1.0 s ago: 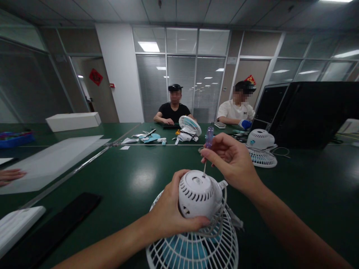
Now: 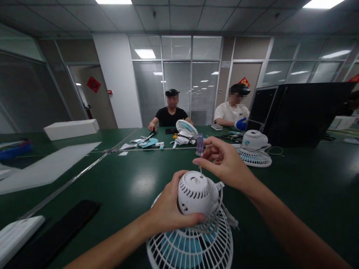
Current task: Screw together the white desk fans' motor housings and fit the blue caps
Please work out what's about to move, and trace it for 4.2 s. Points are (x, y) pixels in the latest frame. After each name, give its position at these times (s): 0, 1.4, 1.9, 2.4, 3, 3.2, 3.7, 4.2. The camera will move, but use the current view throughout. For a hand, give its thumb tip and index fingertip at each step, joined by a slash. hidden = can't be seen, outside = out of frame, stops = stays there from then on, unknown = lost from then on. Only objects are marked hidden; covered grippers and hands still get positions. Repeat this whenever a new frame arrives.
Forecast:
white desk fan with blue blades: (192, 221) (194, 203) stops
screwdriver with clear purple handle: (200, 152) (203, 140) stops
left hand: (202, 219)/(192, 175) (209, 160)/(205, 163) (205, 160)/(203, 163) (205, 160)/(202, 162) (204, 160)/(202, 163) (204, 160)/(202, 163) (204, 159)/(203, 164) (203, 159)/(205, 164)
right hand: (193, 160)/(200, 150) (198, 135)/(196, 127) (200, 134)/(200, 126) (202, 133)/(199, 127) (203, 133)/(197, 125) (199, 136)/(199, 127) (201, 133)/(198, 123) (199, 136)/(196, 126)

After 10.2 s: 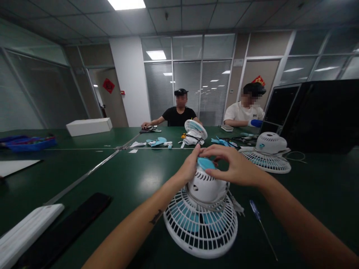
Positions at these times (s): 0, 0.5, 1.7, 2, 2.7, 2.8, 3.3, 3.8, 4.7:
left hand: (200, 142)/(212, 151) (200, 144)/(212, 150) (217, 169)/(210, 166) (217, 171)/(217, 168) (213, 170)/(210, 158) (211, 169)/(211, 159) (205, 168)/(216, 162) (198, 166)/(214, 167) (173, 155)/(176, 166)
right hand: (207, 170)/(198, 158) (208, 172)/(198, 162) (198, 189)/(206, 160) (199, 189)/(207, 159) (199, 188)/(209, 154) (199, 189)/(209, 153) (198, 189)/(208, 154) (199, 189)/(209, 154) (198, 200)/(204, 162)

